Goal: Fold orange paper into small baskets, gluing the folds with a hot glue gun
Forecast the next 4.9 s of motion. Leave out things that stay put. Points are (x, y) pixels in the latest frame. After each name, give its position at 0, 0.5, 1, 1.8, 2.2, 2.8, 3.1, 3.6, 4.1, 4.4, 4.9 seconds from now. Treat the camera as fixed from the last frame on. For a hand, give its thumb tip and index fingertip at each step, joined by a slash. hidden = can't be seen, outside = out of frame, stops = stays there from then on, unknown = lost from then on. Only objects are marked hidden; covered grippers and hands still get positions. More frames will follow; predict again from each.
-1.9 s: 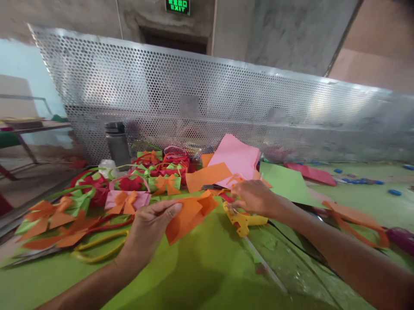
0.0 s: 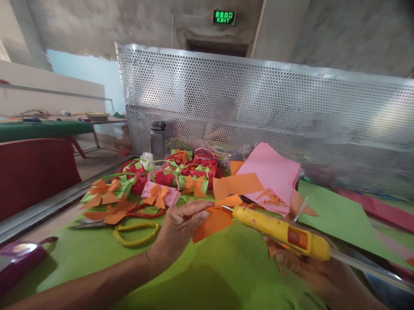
folded orange paper: (215, 220) (218, 221) (218, 224) (218, 223) (217, 222) (218, 221) (219, 220) (218, 221) (218, 221) (219, 221) (240, 243)
yellow hot glue gun: (279, 232) (277, 240) (273, 250) (273, 257) (271, 257) (272, 255) (270, 258) (269, 259) (271, 250) (284, 244) (306, 230)
left hand: (210, 213)/(215, 204) (212, 217)/(219, 206) (212, 218)/(219, 210) (211, 218)/(219, 212) (211, 218)/(219, 213) (212, 217)/(219, 213) (211, 217)/(218, 215) (211, 217)/(218, 216) (210, 216)/(217, 213) (211, 217)/(218, 215) (228, 234)/(236, 238)

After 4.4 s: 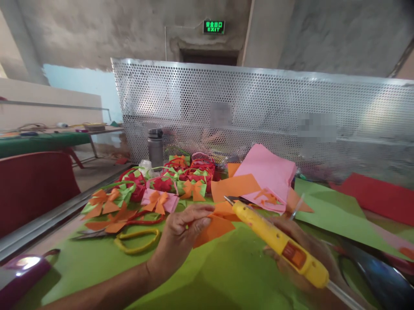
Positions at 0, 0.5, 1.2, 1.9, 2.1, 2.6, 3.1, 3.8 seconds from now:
folded orange paper: (217, 223) (236, 242) (234, 258) (230, 268) (231, 268) (232, 266) (234, 245) (234, 251)
yellow hot glue gun: (278, 241) (291, 225) (259, 231) (255, 233) (254, 234) (256, 231) (274, 219) (278, 222)
left hand: (209, 220)/(215, 217) (225, 235)/(232, 238) (228, 245)/(232, 258) (233, 248)/(237, 251) (233, 248)/(235, 252) (232, 249)/(230, 256) (224, 246)/(225, 230) (228, 246)/(229, 235)
right hand: (267, 241)/(263, 223) (267, 234)/(271, 202) (243, 242)/(249, 205) (243, 243)/(246, 207) (244, 247)/(245, 209) (244, 244)/(246, 209) (252, 228)/(259, 202) (250, 230)/(253, 227)

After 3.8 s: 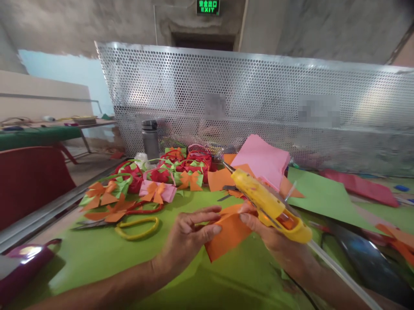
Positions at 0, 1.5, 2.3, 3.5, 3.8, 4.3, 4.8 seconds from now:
folded orange paper: (228, 232) (226, 245) (224, 234) (220, 212) (225, 215) (228, 218) (228, 227)
yellow hot glue gun: (268, 204) (255, 221) hidden (254, 235) stops
left hand: (222, 228)/(223, 218) (227, 233)/(236, 238) (225, 232)/(235, 237) (209, 208)/(212, 212) (216, 217)/(220, 221) (218, 223)/(224, 231) (223, 229)/(229, 239)
right hand: (243, 212)/(245, 210) (233, 226)/(237, 201) unknown

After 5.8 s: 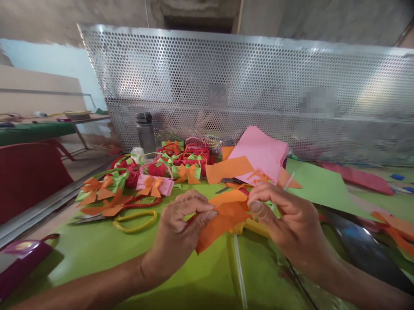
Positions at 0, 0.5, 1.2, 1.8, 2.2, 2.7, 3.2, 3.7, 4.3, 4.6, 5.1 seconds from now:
folded orange paper: (223, 218) (223, 217) (223, 220) (224, 218) (225, 236) (226, 237) (227, 240) (226, 222) (226, 224) (225, 233) (225, 228)
left hand: (215, 211)/(216, 217) (213, 217)/(219, 223) (219, 217)/(221, 220) (216, 224)/(226, 234) (223, 225)/(230, 233) (218, 226)/(229, 236) (221, 226)/(228, 239) (220, 222)/(222, 223) (219, 219)/(221, 222) (221, 222)/(226, 227) (218, 225)/(228, 237)
right hand: (249, 203)/(250, 211) (236, 213)/(237, 213) (239, 214)/(242, 221) (230, 224)/(231, 226) (229, 228)/(232, 232) (231, 232)/(233, 238) (233, 231)/(236, 241) (239, 218)/(239, 227) (238, 214)/(240, 222) (232, 221)/(232, 230) (241, 228)/(229, 235)

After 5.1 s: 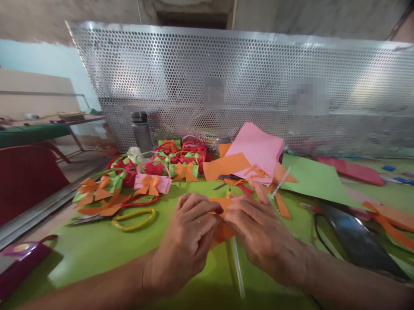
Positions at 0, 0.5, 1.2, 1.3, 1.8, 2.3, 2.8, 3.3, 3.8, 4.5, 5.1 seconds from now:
folded orange paper: (222, 222) (222, 220) (222, 217) (220, 217) (222, 216) (221, 220) (222, 230) (224, 231) (219, 225) (218, 206) (218, 228)
left hand: (214, 219)/(224, 230) (215, 219)/(224, 233) (219, 218)/(225, 230) (216, 216)/(222, 231) (219, 219)/(227, 227) (214, 222)/(222, 233) (210, 221)/(220, 231) (214, 225)/(221, 234) (206, 206)/(213, 213) (195, 180)/(195, 185) (203, 210)/(216, 214)
right hand: (237, 221)/(226, 228) (233, 223)/(229, 231) (233, 221)/(227, 229) (229, 222)/(225, 225) (232, 219)/(224, 225) (234, 223)/(223, 227) (234, 222)/(229, 226) (234, 225)/(224, 228) (240, 207)/(233, 209) (240, 195)/(232, 175) (242, 214)/(224, 195)

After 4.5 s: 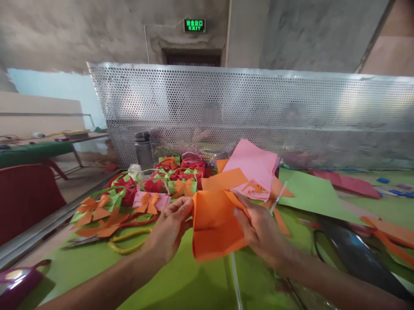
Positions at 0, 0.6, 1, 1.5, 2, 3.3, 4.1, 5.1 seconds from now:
folded orange paper: (216, 224) (216, 247) (215, 254) (210, 259) (213, 259) (220, 252) (218, 244) (217, 256)
left hand: (193, 197)/(194, 203) (201, 228)/(213, 232) (206, 222)/(214, 234) (204, 222)/(213, 225) (207, 232)/(217, 239) (209, 242)/(218, 246) (205, 228)/(215, 234) (208, 235)/(223, 239)
right hand: (237, 212)/(228, 192) (239, 232)/(221, 212) (233, 242)/(225, 242) (235, 254)/(224, 254) (235, 254)/(221, 250) (234, 250)/(231, 251) (238, 245)/(223, 243) (235, 238)/(224, 241)

